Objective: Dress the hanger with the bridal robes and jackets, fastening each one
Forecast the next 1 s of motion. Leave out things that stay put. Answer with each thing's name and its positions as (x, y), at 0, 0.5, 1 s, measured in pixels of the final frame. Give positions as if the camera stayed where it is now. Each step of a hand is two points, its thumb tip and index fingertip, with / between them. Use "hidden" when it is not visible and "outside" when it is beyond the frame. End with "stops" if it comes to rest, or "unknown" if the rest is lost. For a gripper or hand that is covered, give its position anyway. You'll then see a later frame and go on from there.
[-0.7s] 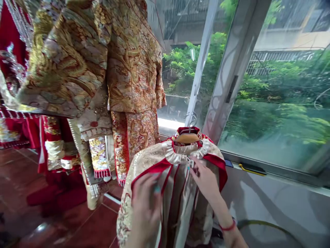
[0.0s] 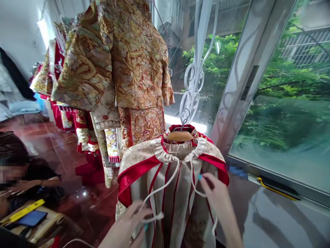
cream cape with red trim and drawstring: (173, 193) (177, 192) (178, 202)
left hand: (141, 226)/(155, 214) (176, 162)/(179, 165) (180, 165)/(181, 169)
right hand: (200, 177)/(197, 178) (187, 168)/(182, 164) (188, 170)/(182, 169)

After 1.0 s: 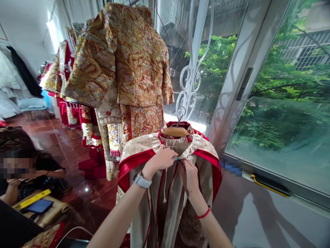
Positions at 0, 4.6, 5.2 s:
right hand: (181, 163)/(175, 162) (184, 146)/(194, 140) (202, 136)/(202, 137)

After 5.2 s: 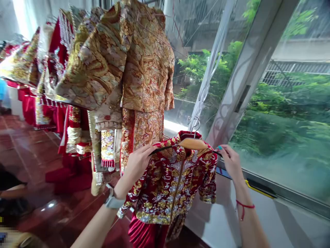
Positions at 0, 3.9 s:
right hand: (218, 146)/(216, 147) (211, 188)/(211, 182)

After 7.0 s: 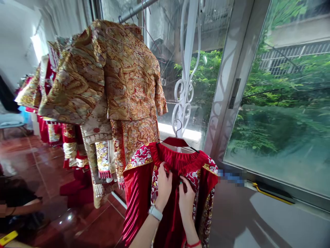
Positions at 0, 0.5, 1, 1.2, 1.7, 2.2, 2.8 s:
red pleated cape with embroidered panels: (170, 196) (168, 194) (167, 200) (166, 200) (169, 203) (167, 199) (166, 191)
left hand: (169, 171)/(167, 163) (167, 179)/(171, 173) (172, 182)/(171, 179) (172, 184)/(170, 181) (174, 188)/(174, 183) (145, 184)/(148, 179) (146, 154)/(144, 143)
right hand: (181, 182)/(179, 175) (176, 183)/(177, 182) (178, 189)/(179, 191) (177, 197)/(180, 202) (180, 195)/(176, 195) (191, 203)/(197, 201) (208, 156)/(204, 155)

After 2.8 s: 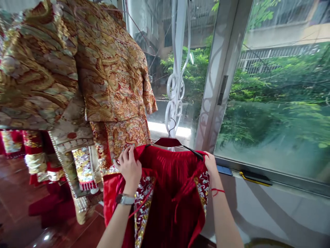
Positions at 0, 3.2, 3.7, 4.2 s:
red pleated cape with embroidered panels: (162, 196) hidden outside outside

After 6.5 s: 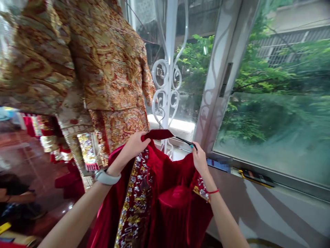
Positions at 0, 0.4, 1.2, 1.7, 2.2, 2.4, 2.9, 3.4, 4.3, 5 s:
red pleated cape with embroidered panels: (157, 196) (157, 198) (173, 184) (157, 193) (149, 193) (150, 196) (162, 191) (163, 190) (154, 195) (156, 191)
left hand: (150, 139)/(152, 134) (149, 136)/(150, 131) (153, 137)/(155, 132) (150, 140)/(150, 132) (146, 184)/(142, 173) (152, 197)/(154, 187) (164, 195)/(166, 188) (157, 213)/(159, 212) (156, 220)/(164, 217) (156, 225)/(162, 219)
right hand: (194, 146)/(190, 143) (193, 152)/(197, 141) (196, 124)/(194, 119) (179, 157)/(182, 142) (169, 171)/(172, 172) (184, 176)/(180, 170) (190, 183)/(185, 177) (158, 210)/(158, 212) (160, 210)/(164, 215) (164, 205)/(167, 213)

